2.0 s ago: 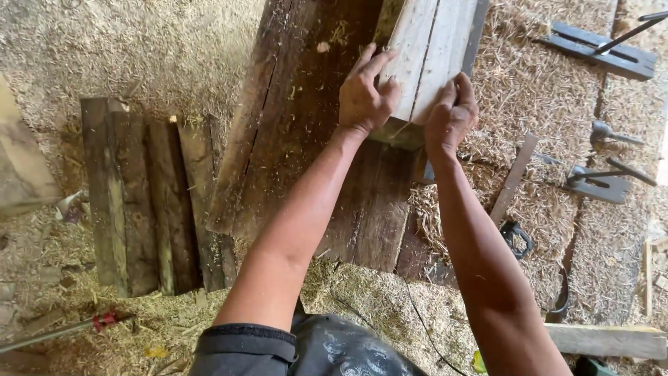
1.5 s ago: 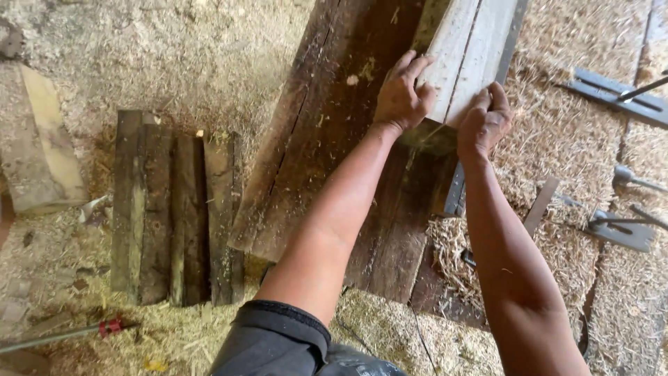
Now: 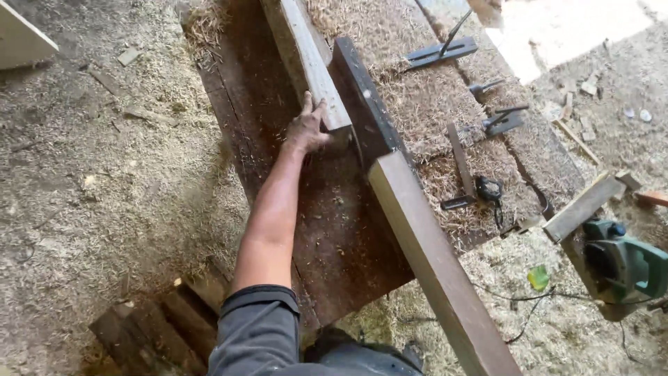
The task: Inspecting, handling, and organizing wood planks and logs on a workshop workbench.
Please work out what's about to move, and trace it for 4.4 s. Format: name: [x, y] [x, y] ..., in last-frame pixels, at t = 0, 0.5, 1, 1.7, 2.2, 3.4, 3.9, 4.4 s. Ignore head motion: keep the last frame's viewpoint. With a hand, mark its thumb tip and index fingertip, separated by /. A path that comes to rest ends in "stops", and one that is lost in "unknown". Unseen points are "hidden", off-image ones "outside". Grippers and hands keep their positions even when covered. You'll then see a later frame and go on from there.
pale sawn wood slab: hidden [450, 301] [409, 346] outside outside hidden hidden hidden
thick plank with bark on one side: [306, 52] [311, 61] hidden hidden hidden [258, 13] [233, 46] [314, 183]
left hand: [326, 142]/[322, 101] [303, 141]/[293, 122] [425, 331]/[416, 325] [564, 374]/[532, 352] [391, 348]/[374, 352] [285, 140]/[231, 107] [257, 141]/[209, 129] [349, 301]/[308, 295]

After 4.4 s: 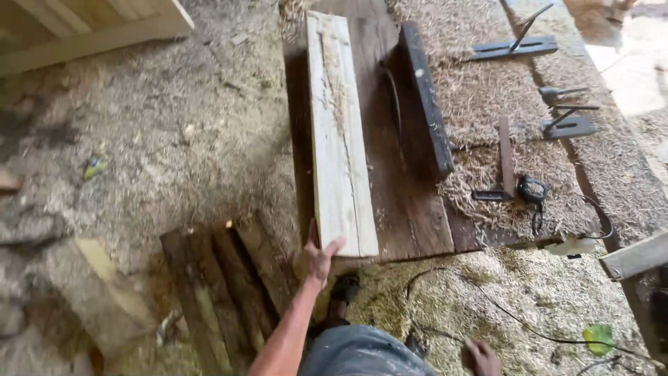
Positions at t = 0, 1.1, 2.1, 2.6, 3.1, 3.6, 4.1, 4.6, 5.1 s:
thick plank with bark on one side: [339, 134] [347, 203] [347, 199] [339, 178] [326, 197] [325, 197] [321, 195] [311, 198] [324, 200]
left hand: [341, 238]/[312, 231] [335, 134]/[316, 122] [327, 120]/[327, 126] [344, 295]/[339, 287] [343, 307]/[340, 296] [327, 300]/[323, 296] [322, 295]/[324, 290] [308, 298]/[320, 290] [327, 299]/[336, 288]

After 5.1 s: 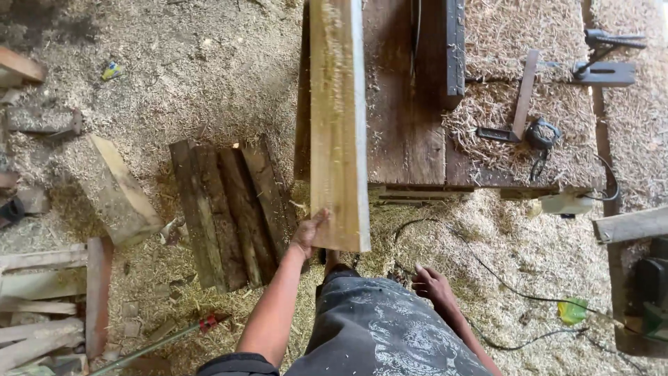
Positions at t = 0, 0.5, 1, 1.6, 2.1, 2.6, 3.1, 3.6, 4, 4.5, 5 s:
thick plank with bark on one side: [339, 117] [364, 105] [374, 104] [373, 100] [372, 103] [343, 125] [345, 138] [348, 120] [343, 104] [344, 110] [332, 125]
left hand: [325, 211]/[335, 208] [382, 226]/[339, 195] [383, 226]/[361, 194] [385, 225]/[362, 194] [364, 223]/[347, 195] [344, 223]/[344, 219] [346, 214]/[317, 197] [348, 216]/[324, 199] [347, 217]/[324, 202] [347, 218]/[347, 215] [329, 252]/[286, 222]
right hand: [419, 264]/[413, 271] [369, 245]/[378, 221] [403, 221]/[385, 218] [398, 224]/[385, 218] [386, 223]/[378, 221] [374, 234]/[374, 216] [371, 231]/[369, 218] [375, 233]/[372, 220] [376, 233]/[372, 219] [371, 233]/[379, 206] [339, 241]/[330, 228]

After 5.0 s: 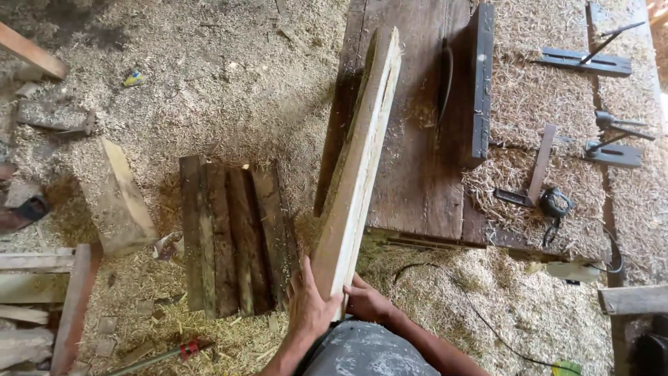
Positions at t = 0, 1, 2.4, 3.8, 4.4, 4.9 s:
thick plank with bark on one side: [358, 167] [374, 231] [417, 263] [410, 241] [409, 232] [424, 213]
left hand: [338, 292]/[300, 254] [366, 323]/[353, 311] [423, 193]/[393, 175] [417, 175]/[388, 162] [415, 172]/[387, 162] [411, 322]/[386, 272]
right hand: [348, 281]/[339, 266] [381, 336]/[389, 316] outside [422, 348]/[416, 345] [426, 327]/[416, 328] [440, 305]/[427, 298]

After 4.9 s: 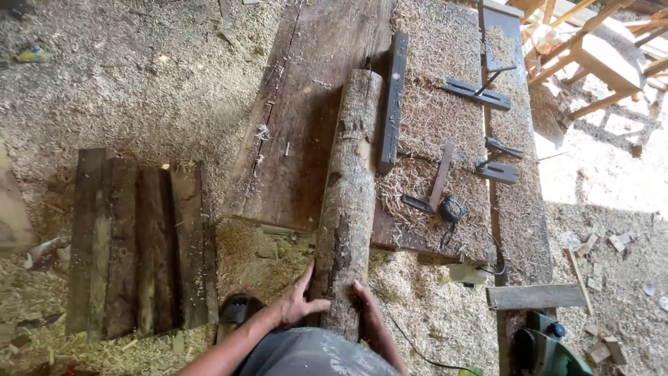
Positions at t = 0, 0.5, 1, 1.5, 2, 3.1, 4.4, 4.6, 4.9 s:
thick plank with bark on one side: [348, 198] [350, 178] [353, 154] [359, 131] [363, 113] [361, 81] [360, 66] [361, 58] [365, 48]
narrow bark-edged wood strip: hidden hidden hidden hidden hidden [378, 82] [378, 69] [379, 60] [382, 51]
left hand: [328, 297]/[309, 254] [323, 295]/[309, 245] [338, 271]/[313, 216] [347, 239]/[321, 194] [356, 205]/[329, 165] [336, 156]/[335, 143] [342, 119]/[340, 98] [343, 112]/[344, 89] [347, 102]/[348, 80]
right hand: [359, 285]/[349, 282] [341, 294]/[364, 274] [354, 259]/[370, 248] [362, 230]/[373, 222] [369, 195]/[378, 193] [355, 197]/[379, 160] [399, 133]/[401, 143] [399, 130]/[400, 142] [402, 128]/[400, 140]

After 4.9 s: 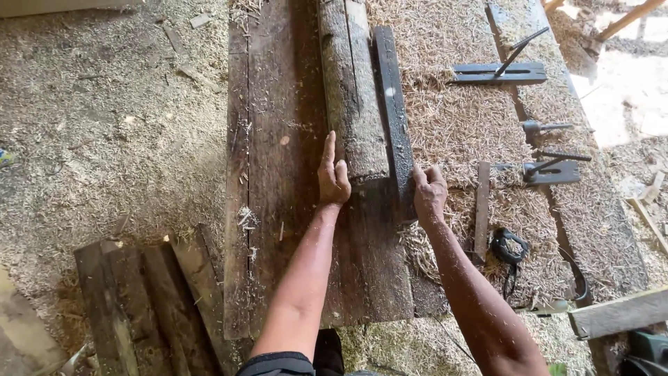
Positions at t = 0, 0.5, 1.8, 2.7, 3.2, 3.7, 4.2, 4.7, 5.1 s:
thick plank with bark on one side: [342, 81] [345, 65] outside [296, 92] [293, 224] [288, 230] [247, 201] stops
narrow bark-edged wood strip: [366, 79] [367, 56] outside [316, 117] [325, 287] [351, 341] outside outside outside
left hand: [339, 160]/[332, 130] [340, 127]/[334, 97] [336, 48]/[301, 8] [319, 256]/[269, 210] outside outside outside outside outside
right hand: [417, 166]/[418, 181] [418, 166]/[420, 180] [429, 177]/[432, 190] [384, 262]/[388, 259] outside outside outside outside outside

